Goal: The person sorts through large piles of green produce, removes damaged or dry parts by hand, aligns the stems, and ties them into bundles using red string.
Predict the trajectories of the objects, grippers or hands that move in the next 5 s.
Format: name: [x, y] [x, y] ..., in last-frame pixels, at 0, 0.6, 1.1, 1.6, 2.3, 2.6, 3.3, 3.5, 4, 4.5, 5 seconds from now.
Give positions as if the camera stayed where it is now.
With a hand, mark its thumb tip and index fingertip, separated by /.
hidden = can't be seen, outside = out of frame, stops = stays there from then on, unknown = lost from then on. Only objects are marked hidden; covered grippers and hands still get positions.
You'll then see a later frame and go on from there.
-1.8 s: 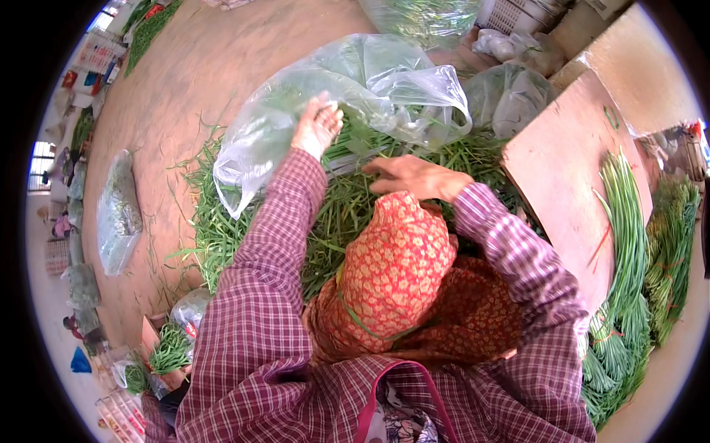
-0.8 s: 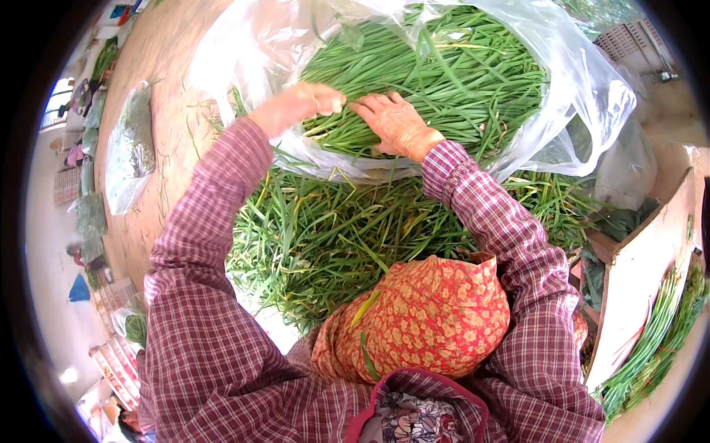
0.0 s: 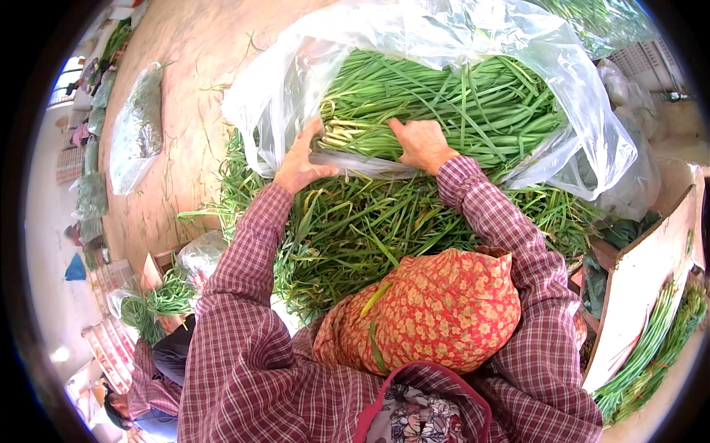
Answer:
bunch of green chives: [416, 135] [407, 122] [425, 91] outside [269, 115] [223, 99] [223, 127] [205, 130] [204, 111] [197, 149] [208, 174]
left hand: [336, 173]/[315, 118] [396, 182]/[370, 104] [464, 141]/[441, 59] [394, 281]/outside [243, 216]/[217, 155] [214, 200]/[184, 151] [203, 205]/[140, 142] [191, 202]/[125, 146] [189, 197]/[146, 147] [162, 192]/[97, 146] [163, 189]/[94, 152]
right hand: [403, 155]/[393, 123] [428, 164]/[422, 107] [428, 159]/[474, 59] unknown

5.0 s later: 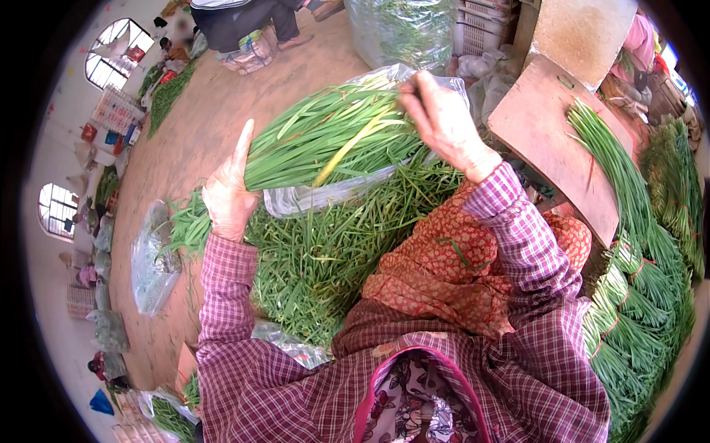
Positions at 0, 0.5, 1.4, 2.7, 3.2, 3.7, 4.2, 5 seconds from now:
bunch of green chives: [297, 146] [294, 146] [309, 167] [319, 162] [304, 169] [326, 181] [328, 180] [304, 170]
left hand: [261, 172]/[251, 121] [254, 179]/[239, 127] [242, 176]/[267, 127] [262, 173]/[267, 126] [238, 184]/[256, 145] [250, 176]/[291, 141] [260, 181]/[272, 143] [252, 179]/[258, 140]
right hand: [403, 98]/[411, 91] [372, 122]/[398, 122] [355, 105]/[361, 99] [405, 59]/[400, 58] [442, 110]/[441, 95] [348, 134]/[349, 128] [413, 71]/[397, 74] [381, 153]/[402, 142]

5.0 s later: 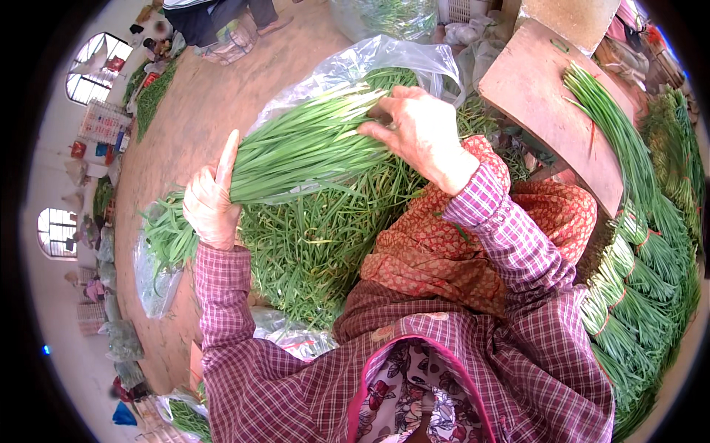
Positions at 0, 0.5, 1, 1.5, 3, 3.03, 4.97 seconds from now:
bunch of green chives: [286, 155] [281, 157] [279, 169] [300, 172] [299, 185] [302, 185] [307, 188]
left hand: [235, 172]/[235, 132] [230, 183]/[222, 144] [276, 232]/[283, 214] [301, 232]/[303, 200] [300, 255]/[320, 213] [301, 256]/[320, 214] [312, 241]/[327, 229]
right hand: [363, 129]/[385, 115] [448, 96]/[453, 93] [399, 65]/[401, 60] [329, 101]/[360, 82] [353, 91]/[353, 91] [356, 90]/[358, 88] [345, 121]/[358, 109]

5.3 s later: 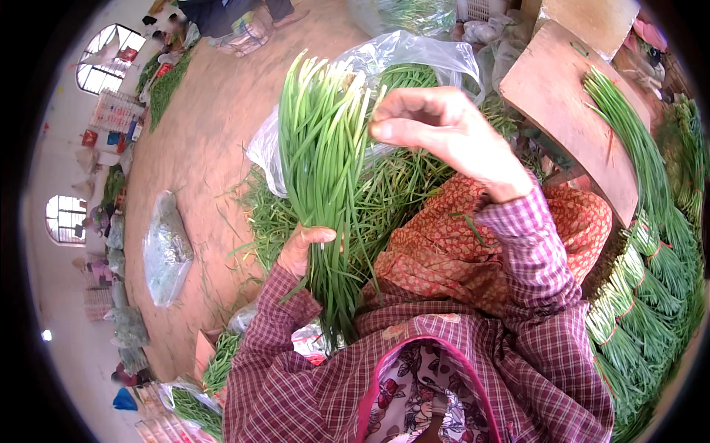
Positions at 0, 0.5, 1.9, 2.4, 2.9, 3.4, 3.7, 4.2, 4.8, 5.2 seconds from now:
bunch of green chives: [322, 183] [328, 181] [416, 174] [420, 173] [422, 171] [296, 143] [300, 134] [318, 136] [320, 150] [369, 183]
left hand: [326, 235]/[343, 226] [335, 238]/[346, 221] [371, 85]/[396, 47] [375, 82]/[379, 54] [369, 77]/[375, 56] [170, 62]/[177, 47] [237, 39]/[236, 20] [240, 40]/[245, 28] [201, 43]/[235, 11] [314, 99]/[338, 61]
right hand: [377, 125]/[372, 126] [359, 100]/[377, 93] [375, 101]/[398, 39] [402, 66]/[402, 38] [394, 55]/[397, 41] outside outside outside outside [285, 63]/[294, 47]

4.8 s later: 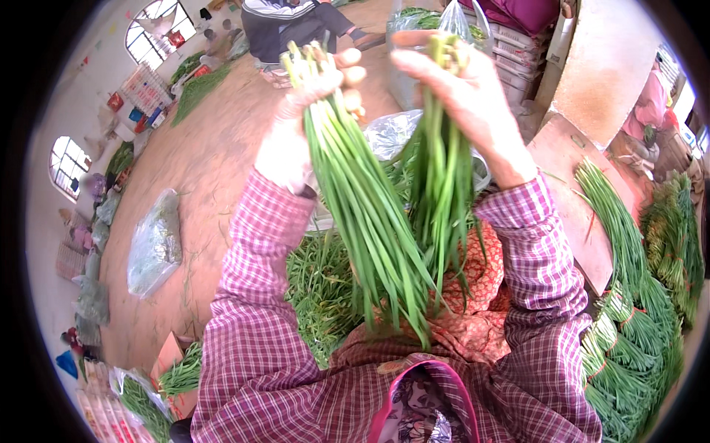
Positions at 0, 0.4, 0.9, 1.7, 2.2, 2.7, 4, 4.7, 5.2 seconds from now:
bunch of green chives: [388, 194] [412, 226] [404, 253] [415, 263] stops
left hand: [329, 81]/[350, 65] [393, 158]/[408, 135] [380, 187]/[406, 169] [419, 210]/[445, 179] [400, 209]/[428, 173] [399, 207]/[427, 199] [399, 211]/[433, 175] [392, 209]/[414, 186] [394, 210]/[417, 195]
right hand: [398, 60]/[404, 50] [380, 125]/[381, 113] [373, 164]/[382, 129] [386, 144]/[393, 139] [558, 58]/[558, 57] [409, 180]/[419, 161] [446, 119]/[452, 112] [409, 167]/[409, 153] [412, 194]/[409, 177]

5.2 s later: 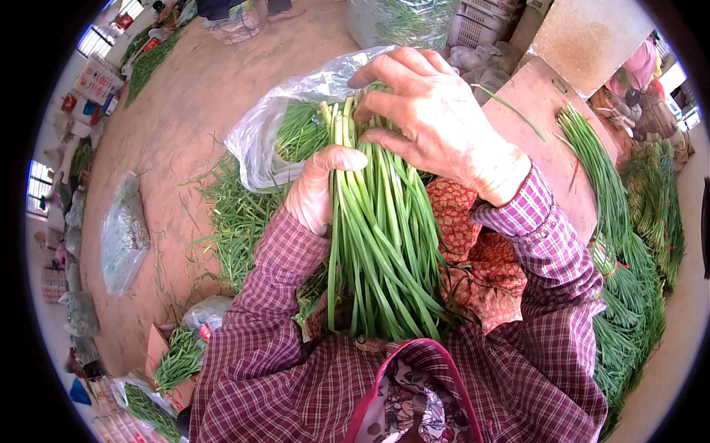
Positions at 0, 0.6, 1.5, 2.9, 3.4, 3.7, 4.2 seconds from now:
bunch of green chives: [379, 219] [383, 220] [368, 221] [263, 103] [279, 86] [286, 86] [285, 92]
left hand: [354, 155]/[383, 135] [359, 155]/[383, 142] [350, 168]/[395, 122] [130, 49]/[135, 25] [187, 15]/[191, 1] [201, 12]/outside [199, 17]/[202, 3]
right hand: [376, 135]/[371, 113] [382, 119]/[378, 104] [556, 28]/[559, 24] [434, 156]/[428, 146] [350, 153]/[356, 148] [340, 137]/[359, 126] [354, 143]/[358, 142]

